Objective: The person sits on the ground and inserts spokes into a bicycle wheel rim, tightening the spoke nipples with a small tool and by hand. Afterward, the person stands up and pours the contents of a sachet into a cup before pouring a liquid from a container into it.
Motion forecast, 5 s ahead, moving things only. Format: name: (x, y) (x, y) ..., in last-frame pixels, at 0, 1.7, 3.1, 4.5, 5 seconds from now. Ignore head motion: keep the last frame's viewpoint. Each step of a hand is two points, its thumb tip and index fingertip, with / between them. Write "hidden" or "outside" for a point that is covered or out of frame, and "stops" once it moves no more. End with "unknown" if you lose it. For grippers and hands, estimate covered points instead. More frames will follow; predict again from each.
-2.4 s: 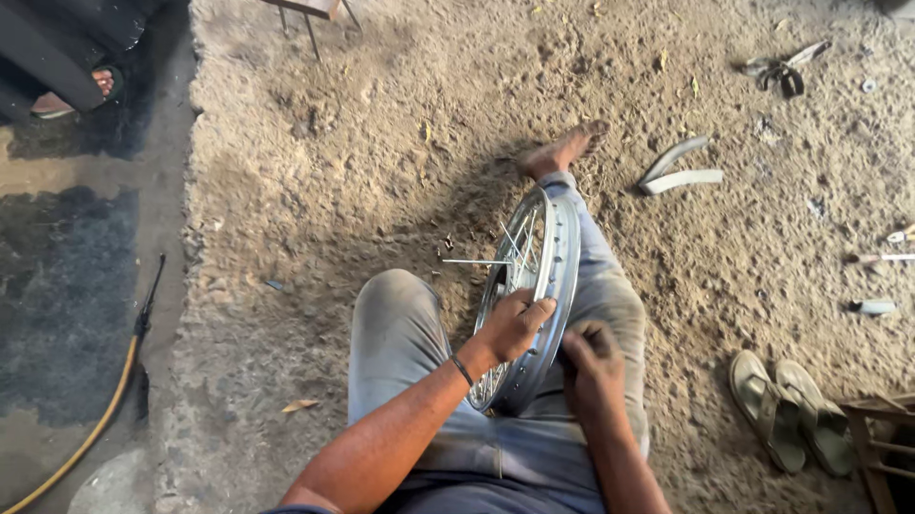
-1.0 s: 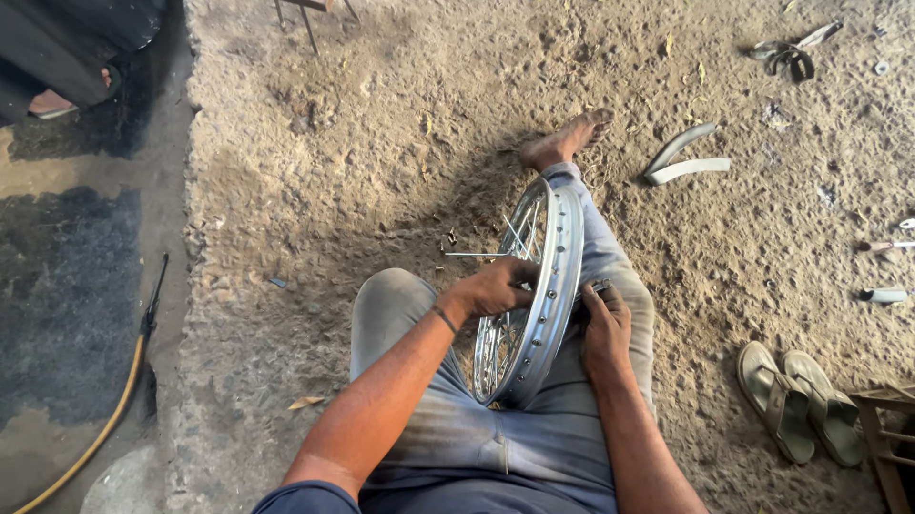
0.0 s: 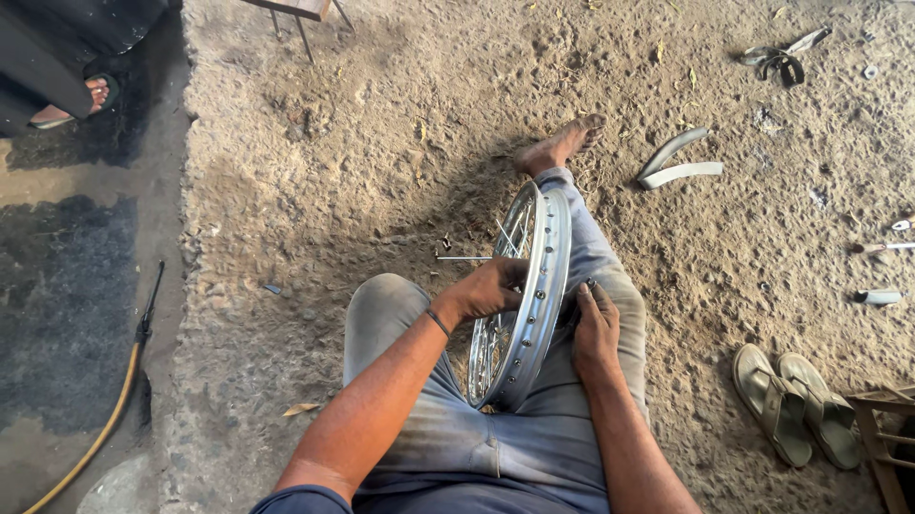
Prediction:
right hand: (583, 288)/(569, 285) (571, 305)/(563, 293) (546, 305)/(537, 287) stops

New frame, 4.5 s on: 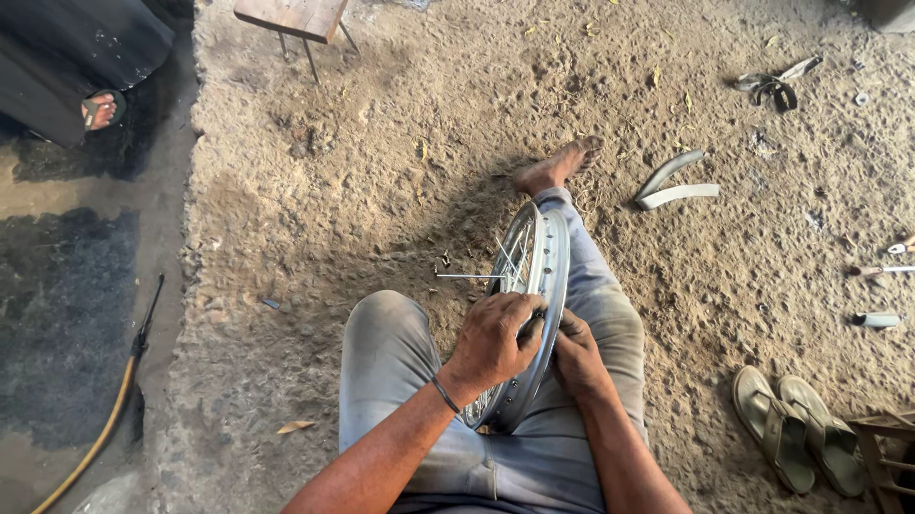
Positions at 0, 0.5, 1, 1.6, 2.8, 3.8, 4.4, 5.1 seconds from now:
silver spoked wheel rim: (518, 317) (517, 317) (517, 317) (517, 317) (532, 289) (540, 294) (509, 336) (518, 321)
left hand: (541, 323)/(539, 305) (541, 323)/(540, 305) (540, 324)/(540, 307) (539, 325)/(539, 305) (499, 263)/(493, 228) (518, 313)/(512, 319) (532, 311)/(524, 309) (547, 305)/(522, 319)
right hand: (546, 322)/(531, 312) (546, 321)/(530, 310) (545, 321)/(532, 309) (547, 318)/(531, 309) (557, 320)/(546, 306) (574, 296)/(561, 296) (570, 315)/(559, 311) (576, 312)/(568, 313)

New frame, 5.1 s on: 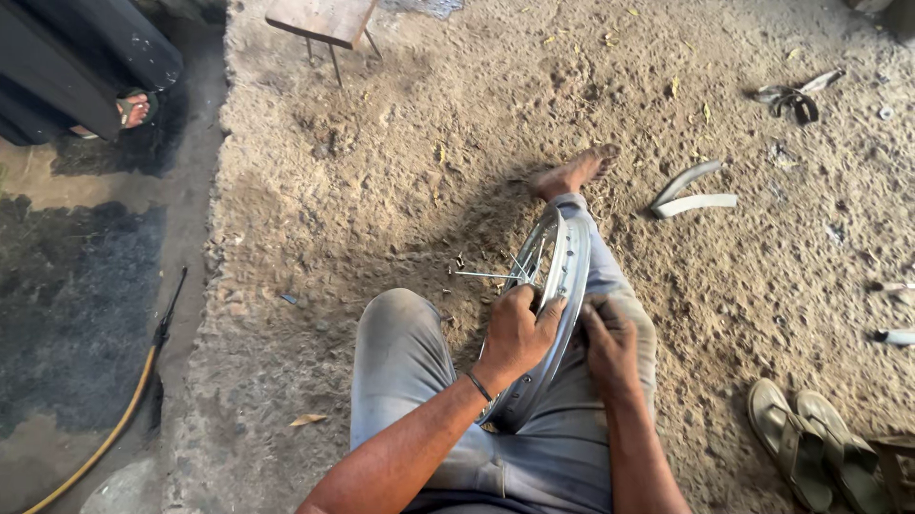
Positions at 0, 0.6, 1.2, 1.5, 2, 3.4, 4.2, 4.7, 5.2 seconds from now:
right hand: (593, 311)/(585, 312) (592, 313)/(584, 312) (580, 332)/(578, 323) (584, 329)/(580, 321) (572, 328)/(564, 324) (607, 288)/(596, 279) (576, 350)/(569, 353) (595, 313)/(593, 314) (582, 345)/(577, 343)

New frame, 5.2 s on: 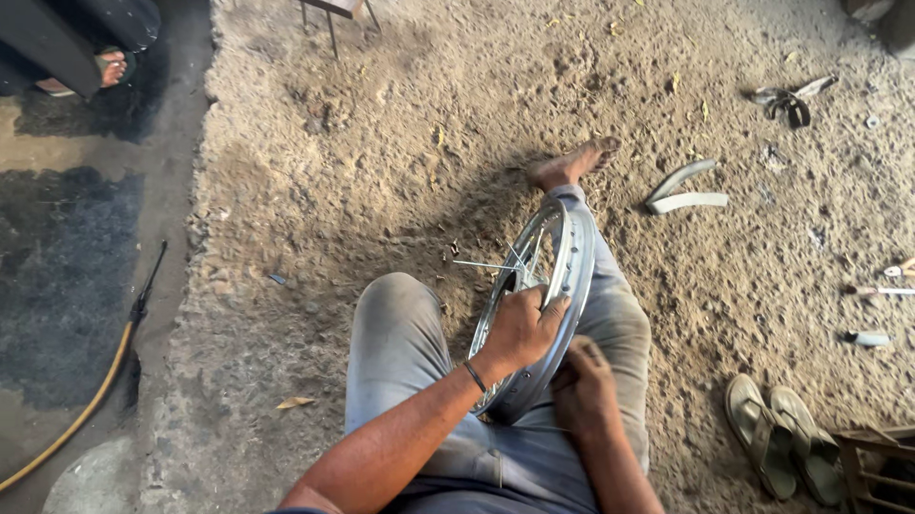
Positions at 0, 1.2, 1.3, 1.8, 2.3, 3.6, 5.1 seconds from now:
left hand: (565, 298)/(553, 306) (562, 297)/(551, 309) (562, 298)/(548, 309) (562, 298)/(550, 305) (561, 301)/(543, 299) (563, 253)/(551, 261) (561, 261)/(556, 261)
right hand: (574, 335)/(569, 333) (568, 334)/(567, 337) (572, 321)/(569, 323) (567, 329)/(559, 325) (599, 328)/(595, 325) (544, 365)/(534, 350) (544, 360)/(532, 347)

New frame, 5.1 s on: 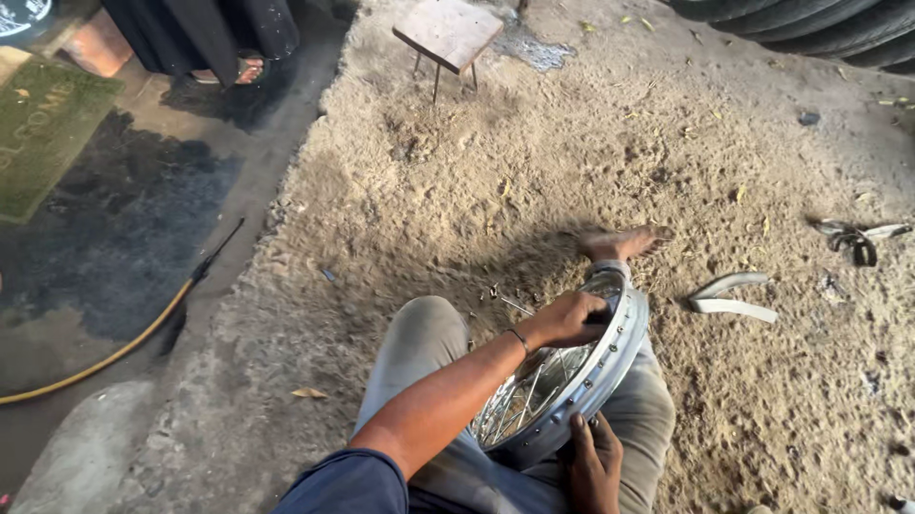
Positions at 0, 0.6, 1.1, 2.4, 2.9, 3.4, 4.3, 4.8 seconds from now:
silver spoked wheel rim: (560, 368) (571, 363) (572, 361) (570, 367) (557, 365) (563, 362) (561, 367) (579, 342)
left hand: (612, 327)/(607, 326) (621, 328)/(615, 319) (618, 322)/(612, 311) (619, 323)/(614, 316) (613, 328)/(614, 317) (615, 322)/(613, 313) (615, 319)/(613, 314) (586, 269)/(585, 286)
right hand: (577, 416)/(566, 401) (581, 412)/(570, 397) (579, 409)/(565, 395) (631, 380)/(630, 370) (617, 328)/(624, 324) (621, 329)/(624, 324) (637, 307)/(646, 302) (611, 291)/(630, 299)

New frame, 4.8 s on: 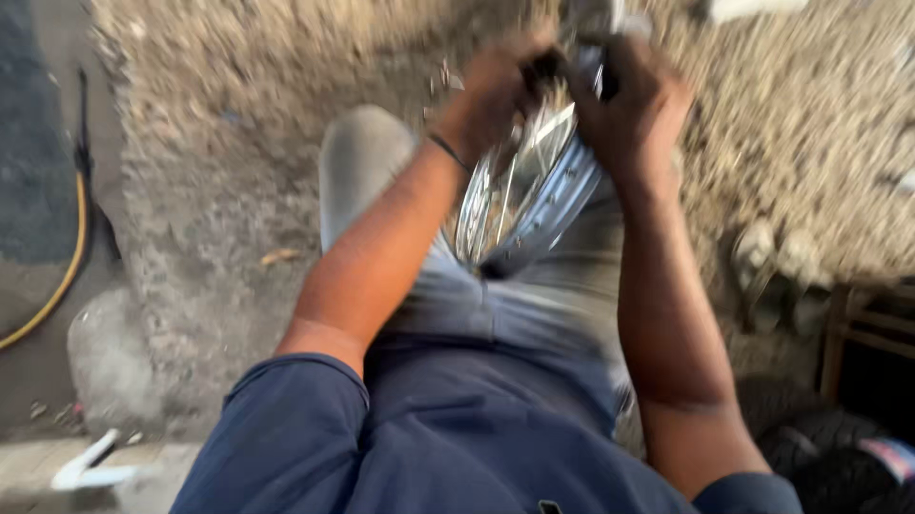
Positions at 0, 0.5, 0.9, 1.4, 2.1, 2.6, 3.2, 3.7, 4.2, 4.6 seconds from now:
silver spoked wheel rim: (540, 157) (555, 153) (560, 156) (548, 160) (543, 160) (567, 151) (551, 177) (535, 167) stops
left hand: (538, 46)/(540, 72) (442, 67)/(453, 100) (509, 95)/(512, 111) (595, 140)/(565, 143) (600, 115)/(576, 134) (621, 102)/(604, 97) (601, 138)/(594, 127) (582, 133)/(604, 118) (591, 128)/(592, 112) (592, 134)/(601, 115)
right hand: (574, 72)/(601, 77) (607, 84)/(616, 83) (644, 90)/(644, 89) (652, 154)/(631, 159) (646, 137)/(636, 135) (614, 159)/(617, 137) (643, 130)/(646, 118) (643, 62)/(652, 52) (619, 65)/(629, 56) (618, 64)/(629, 53)

